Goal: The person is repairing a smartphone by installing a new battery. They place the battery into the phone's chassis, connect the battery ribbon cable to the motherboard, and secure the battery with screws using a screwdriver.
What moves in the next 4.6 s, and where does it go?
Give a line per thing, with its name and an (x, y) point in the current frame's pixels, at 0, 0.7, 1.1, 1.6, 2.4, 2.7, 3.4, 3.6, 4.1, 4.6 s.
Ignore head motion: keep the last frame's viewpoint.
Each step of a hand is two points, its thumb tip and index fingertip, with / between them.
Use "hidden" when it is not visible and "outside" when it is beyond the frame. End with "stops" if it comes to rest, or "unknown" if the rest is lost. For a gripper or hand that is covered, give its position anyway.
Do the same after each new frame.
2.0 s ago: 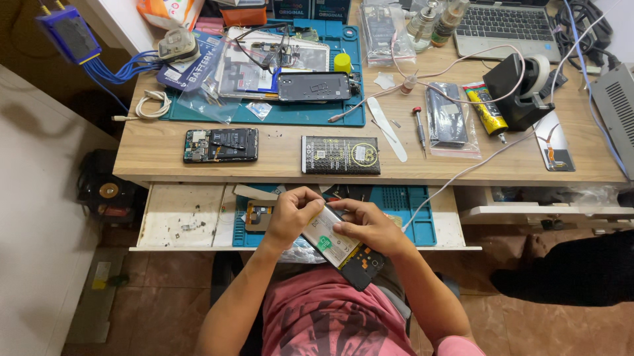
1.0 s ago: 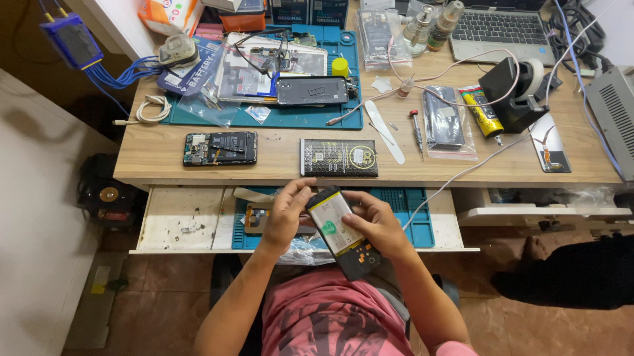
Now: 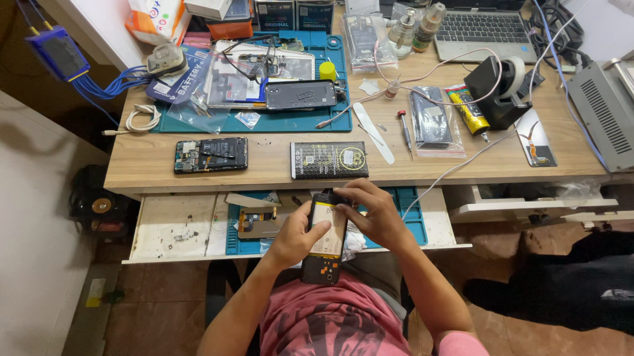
opened black smartphone with white battery: (325, 238) (323, 244) (314, 244) (309, 236) (308, 238) (309, 240) (310, 238) (314, 242) (314, 245) (315, 247)
left hand: (331, 222)/(335, 214) (327, 224)/(329, 209) (314, 216)/(316, 200) (305, 210)/(303, 188) (305, 212)/(304, 189) (306, 211)/(305, 186) (304, 210)/(306, 191) (300, 205)/(307, 193) (301, 207)/(308, 196) (304, 212)/(313, 203)
right hand: (339, 204)/(334, 191) (334, 207)/(330, 202) (363, 167)/(359, 160) (387, 125)/(384, 120) (389, 127)/(383, 128) (386, 128)/(383, 129) (379, 134)/(374, 128) (333, 196)/(326, 194) (326, 204)/(321, 205) (324, 209)/(323, 212)

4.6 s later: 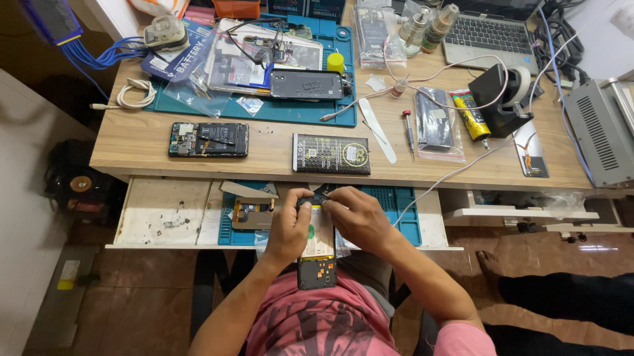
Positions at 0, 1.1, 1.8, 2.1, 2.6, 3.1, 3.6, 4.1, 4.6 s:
right hand: (328, 204)/(327, 207) (339, 202)/(337, 204) (340, 211)/(333, 211) (340, 211)/(334, 211) (338, 212)/(333, 216) (390, 158)/(388, 154) (390, 129)/(389, 131) (387, 125)/(388, 130) (348, 200)/(346, 191)

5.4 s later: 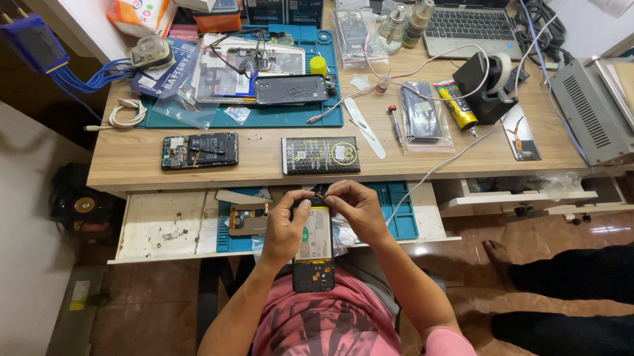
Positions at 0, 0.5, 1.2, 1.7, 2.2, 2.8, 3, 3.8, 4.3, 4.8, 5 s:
opened black smartphone with white battery: (313, 244) (314, 246) (319, 248) (317, 249) (323, 253) (329, 250) (331, 253) (332, 257) (332, 260) (329, 259) (331, 265)
left hand: (304, 201)/(312, 196) (307, 205)/(316, 199) (310, 207)/(314, 204) (309, 207)/(312, 204) (322, 211)/(323, 204) (311, 201)/(326, 206) (316, 205)/(327, 213) (323, 213)/(331, 217) (328, 215)/(334, 222) (323, 214)/(328, 221) (328, 216)/(331, 226)
right hand: (327, 198)/(327, 196) (330, 201)/(324, 195) (332, 203)/(329, 194) (334, 201)/(325, 194) (340, 209)/(336, 205) (347, 207)/(342, 203) (346, 208)/(341, 206) (336, 212)/(333, 210) (333, 214)/(332, 215) (341, 210)/(343, 225) (337, 213)/(339, 227)

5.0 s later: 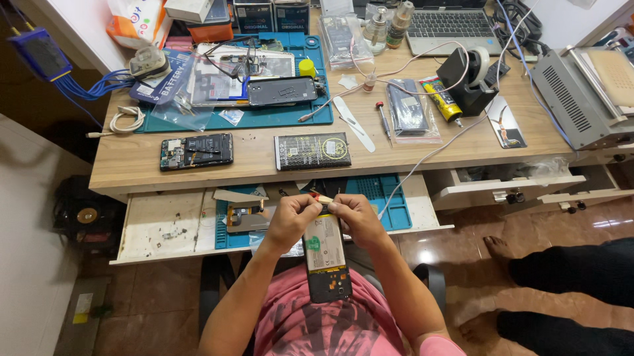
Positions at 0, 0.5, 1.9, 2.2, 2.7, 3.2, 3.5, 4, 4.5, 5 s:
opened black smartphone with white battery: (326, 254) (327, 253) (320, 250) (326, 207) (312, 151) stops
red-capped precision screwdriver: (384, 123) (384, 123) (384, 123) (384, 123) (384, 123) (384, 123) (384, 123) (384, 115) (370, 105) (342, 76)
left hand: (320, 206)/(323, 215) (322, 204)/(323, 215) (319, 200)/(318, 215) (291, 187)/(304, 197) (280, 152)/(266, 141) (285, 147)/(273, 137) (286, 151)/(272, 139) (289, 169)/(270, 149) (315, 173)/(308, 131) (311, 141)/(300, 121)
right hand: (329, 205)/(332, 218) (327, 206)/(331, 216) (327, 204)/(325, 211) (357, 177)/(353, 180) (344, 147)/(345, 151) (336, 149)/(343, 147) (340, 151)/(349, 149) (386, 117)/(388, 109) (362, 107)/(366, 99) (341, 81)/(349, 73)

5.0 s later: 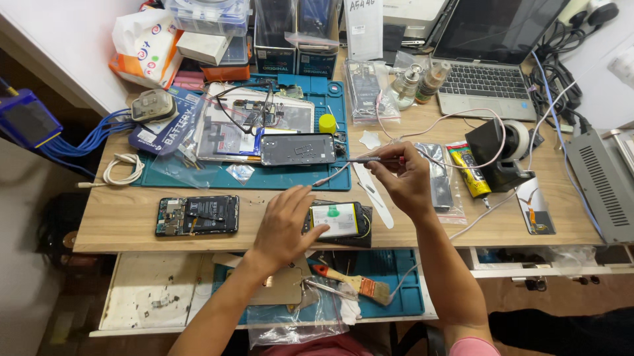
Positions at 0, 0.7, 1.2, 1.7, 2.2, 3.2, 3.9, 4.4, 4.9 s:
red-capped precision screwdriver: (372, 159) (365, 141) (352, 150) (349, 150) (348, 151) (382, 182) (405, 213) (404, 213) (402, 217)
left hand: (328, 226)/(316, 197) (303, 138)/(304, 135) (298, 134)/(298, 136) (300, 132)/(299, 130) (284, 181)/(287, 182) (339, 185)/(342, 185) (359, 210)/(358, 205) (354, 211)/(354, 206) (361, 215)/(358, 209)
right hand: (371, 164)/(381, 156) (361, 143)/(372, 129) (345, 156)/(351, 146) (347, 153)/(353, 144) (345, 155)/(352, 144) (382, 182)/(393, 169) (401, 212)/(413, 199) (401, 213)/(412, 201) (399, 219)/(410, 204)

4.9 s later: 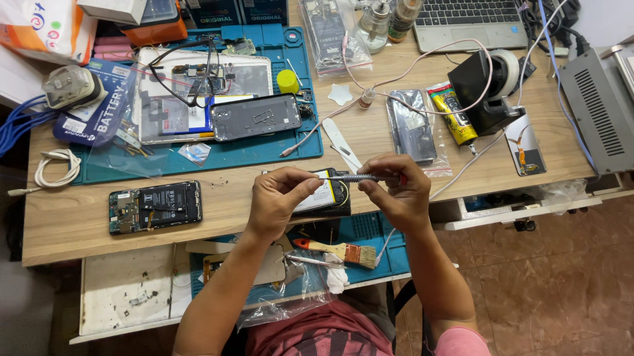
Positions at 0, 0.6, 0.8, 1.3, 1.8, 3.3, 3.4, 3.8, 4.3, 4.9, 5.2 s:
red-capped precision screwdriver: (363, 178) (385, 187) (375, 213) (376, 198) (368, 177) (345, 172) stops
left hand: (321, 180)/(319, 174) (310, 219)/(306, 170) (306, 218)/(304, 170) (308, 219)/(312, 175) (308, 216)/(302, 171) (316, 281)/(341, 264) unknown
right hand: (362, 179)/(372, 162) (386, 188)/(394, 172) (383, 213)/(383, 202) (382, 199)/(385, 189) (360, 177)/(363, 165) (341, 180)/(353, 162) (343, 173)/(356, 167) (345, 178)/(346, 164) (344, 174)/(338, 158) (344, 171)/(345, 160) (345, 177)/(345, 158)

